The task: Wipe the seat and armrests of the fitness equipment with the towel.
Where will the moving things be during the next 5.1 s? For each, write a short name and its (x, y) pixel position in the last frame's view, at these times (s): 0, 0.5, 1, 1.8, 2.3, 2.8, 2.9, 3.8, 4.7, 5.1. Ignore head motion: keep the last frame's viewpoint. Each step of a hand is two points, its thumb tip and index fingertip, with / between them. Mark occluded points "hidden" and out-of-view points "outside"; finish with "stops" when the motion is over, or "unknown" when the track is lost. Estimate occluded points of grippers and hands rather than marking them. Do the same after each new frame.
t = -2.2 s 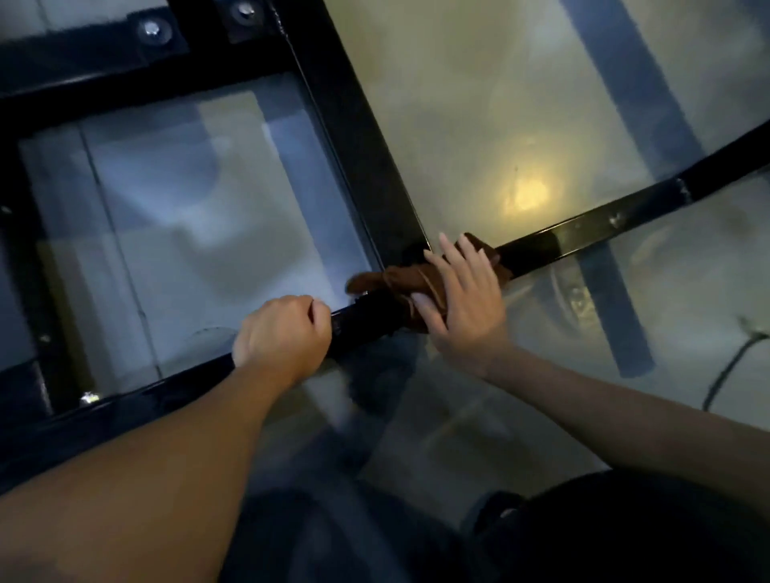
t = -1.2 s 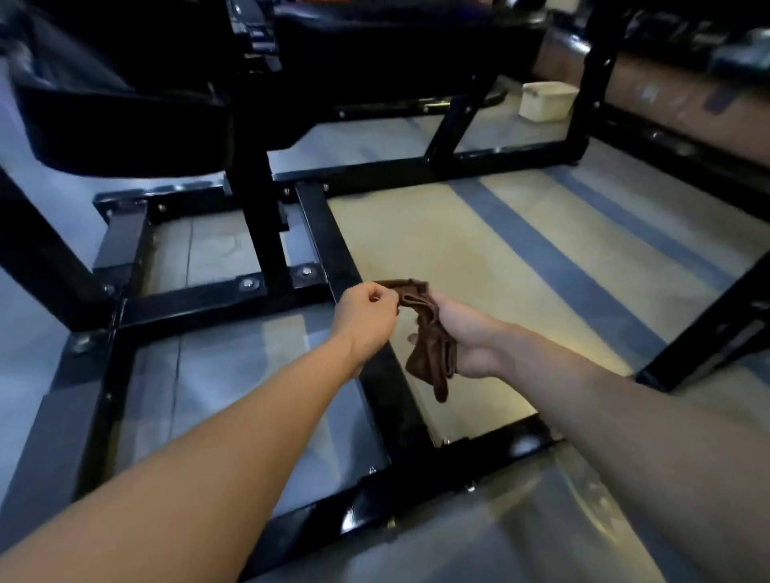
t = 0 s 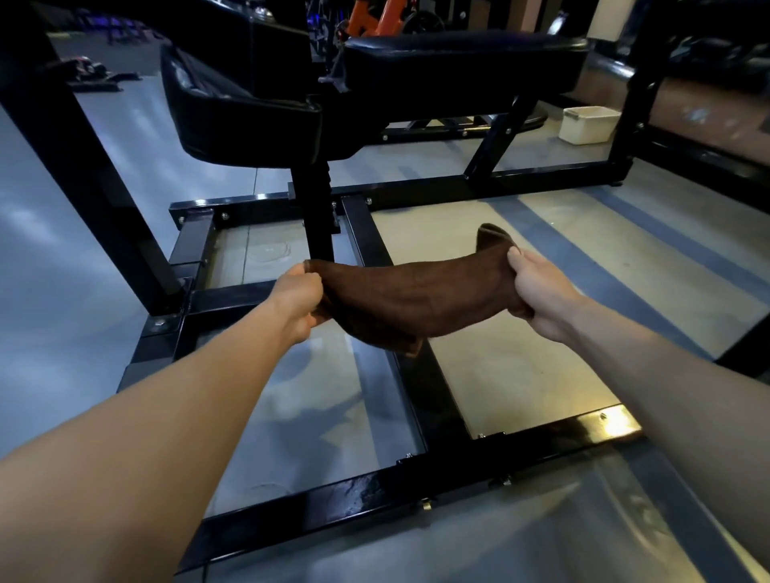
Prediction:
brown towel: (415, 301) (405, 314) (396, 324) (390, 288) (415, 336) (403, 310) (408, 313) (383, 311) (380, 308) (356, 298)
left hand: (315, 287)/(333, 269) (345, 266)/(353, 245) (397, 230)/(420, 219) (333, 229)/(351, 210) (380, 250)/(387, 240) (392, 224)/(407, 262) (416, 249)/(409, 260) (356, 236)/(372, 223) (355, 224)/(365, 230) (340, 221)/(351, 220)
right hand: (514, 248)/(494, 263) (477, 285)/(479, 298) (435, 290)/(422, 275) (447, 285)/(470, 303) (433, 245)/(416, 234) (414, 222)/(417, 245) (426, 220)/(424, 248) (427, 253)/(417, 253) (415, 256)/(409, 260) (416, 263)/(404, 253)

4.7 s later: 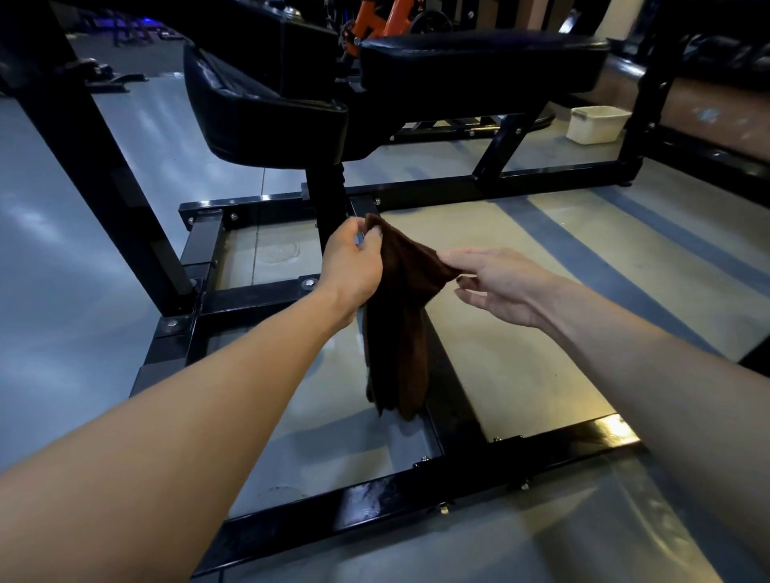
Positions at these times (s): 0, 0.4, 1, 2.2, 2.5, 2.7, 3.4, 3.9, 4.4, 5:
brown towel: (399, 310) (376, 299) (406, 297) (419, 319) (427, 305) (422, 322) (428, 317) (425, 310) (431, 324) (433, 328)
left hand: (375, 225)/(384, 231) (360, 221)/(370, 221) (388, 213)/(398, 217) (395, 283)/(397, 275) (400, 287)/(401, 278) (393, 281)/(395, 272) (400, 300)/(400, 272) (383, 248)/(397, 268) (382, 302)/(396, 285) (405, 317)/(411, 319)
right hand: (436, 258)/(429, 261) (437, 265)/(424, 254) (426, 270)/(408, 278) (453, 267)/(444, 285) (468, 259)/(459, 273) (461, 278)/(456, 282) (458, 299)/(462, 270) (457, 245)/(456, 255) (458, 299)/(441, 278) (454, 292)/(452, 303)

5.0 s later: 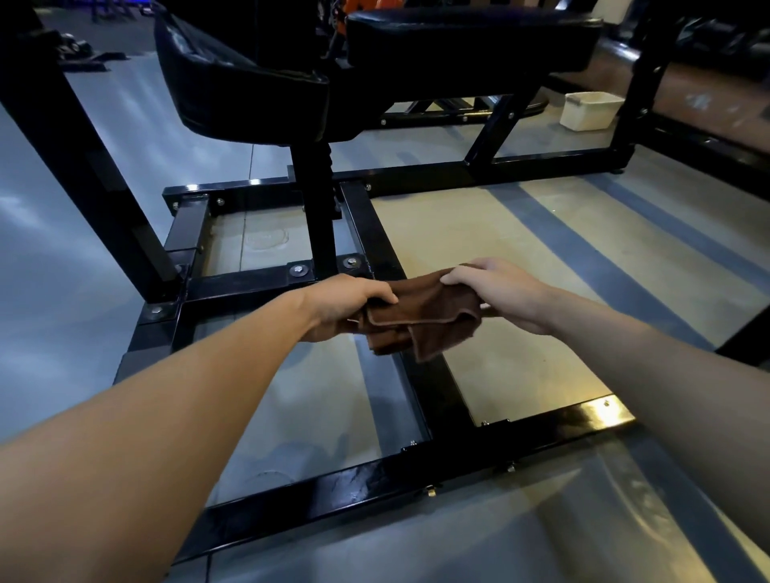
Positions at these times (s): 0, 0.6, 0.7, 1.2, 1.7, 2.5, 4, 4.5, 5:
brown towel: (421, 313) (409, 321) (405, 309) (398, 271) (418, 297) (450, 471) (466, 443) (539, 440) (583, 403)
left hand: (393, 302)/(399, 304) (418, 304)/(417, 292) (407, 298)/(404, 278) (400, 249)/(411, 259) (415, 252)/(412, 269) (446, 431)/(448, 446) (435, 509)/(410, 442) (468, 488)/(476, 413) (466, 486)/(480, 417)
right hand: (442, 276)/(441, 287) (444, 264)/(442, 268) (444, 272)/(439, 267) (382, 287)/(390, 264) (414, 265)/(409, 253) (442, 438)/(452, 471) (474, 464)/(471, 434) (543, 455)/(543, 428) (582, 409)/(588, 390)

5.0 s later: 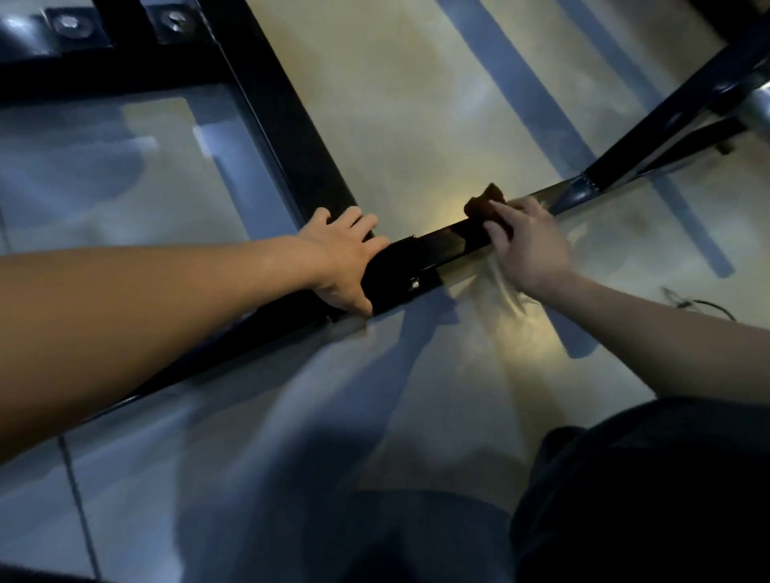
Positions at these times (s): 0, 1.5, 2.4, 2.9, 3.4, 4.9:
brown towel: (491, 212) (478, 213) (489, 208) (507, 223) (542, 208) (523, 189)
left hand: (373, 309)/(385, 238) (438, 280)/(406, 263) (435, 278)/(414, 259) (433, 278)/(413, 259) (435, 276)/(412, 254) (440, 276)/(409, 254)
right hand: (491, 217)/(497, 198) (490, 224)/(479, 204) (498, 223)/(491, 203) (516, 242)/(508, 220) (548, 227)/(546, 207) (520, 195)/(518, 180)

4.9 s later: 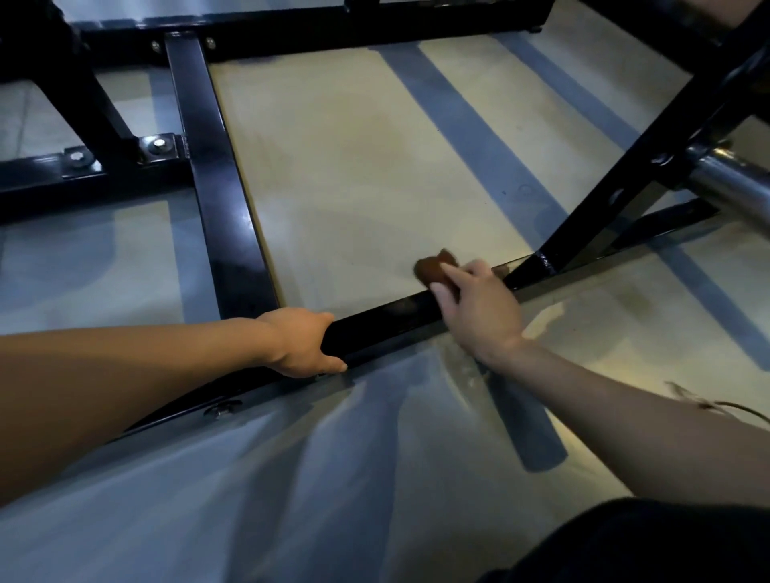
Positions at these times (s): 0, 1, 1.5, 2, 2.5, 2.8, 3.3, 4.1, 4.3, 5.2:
brown towel: (440, 273) (460, 278) (462, 280) (470, 277) (511, 263) (428, 297) (497, 277) (404, 302) (496, 260) (483, 276)
left hand: (348, 364)/(327, 338) (324, 377)/(311, 332) (324, 377)/(301, 341) (331, 378)/(313, 330) (337, 367)/(313, 342) (340, 365)/(315, 341) (340, 361)/(322, 331) (341, 361)/(318, 339) (341, 366)/(319, 335) (325, 372)/(319, 332)
right hand: (431, 280)/(438, 263) (455, 291)/(465, 263) (460, 290)/(469, 265) (468, 292)/(474, 264) (506, 276)/(519, 261) (444, 310)/(435, 285) (523, 294)/(512, 263) (429, 322)/(411, 293) (514, 274)/(514, 248) (498, 288)/(500, 262)

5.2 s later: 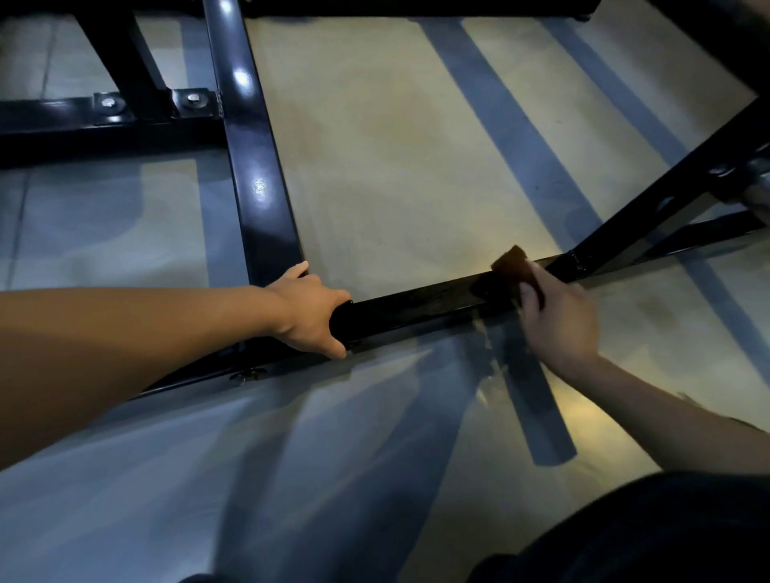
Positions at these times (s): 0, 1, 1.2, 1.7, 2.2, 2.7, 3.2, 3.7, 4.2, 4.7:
brown towel: (516, 270) (419, 276) (388, 304) (406, 292) (429, 292) (406, 302) (408, 309) (389, 301) (424, 291) (475, 279)
left hand: (351, 350)/(345, 309) (300, 369)/(322, 271) (291, 371)/(297, 260) (292, 374)/(305, 274) (347, 305)/(379, 238) (385, 300)/(386, 296) (321, 367)/(326, 289) (315, 358)/(311, 266) (349, 350)/(334, 291) (395, 339)/(374, 313)
right hand: (531, 284)/(535, 258) (428, 288)/(432, 261) (404, 325)/(398, 286) (423, 318)/(414, 280) (431, 274)/(421, 281) (417, 311)/(414, 284) (375, 322)/(379, 293) (342, 314)/(349, 288) (390, 307)/(393, 281) (446, 296)/(450, 266)

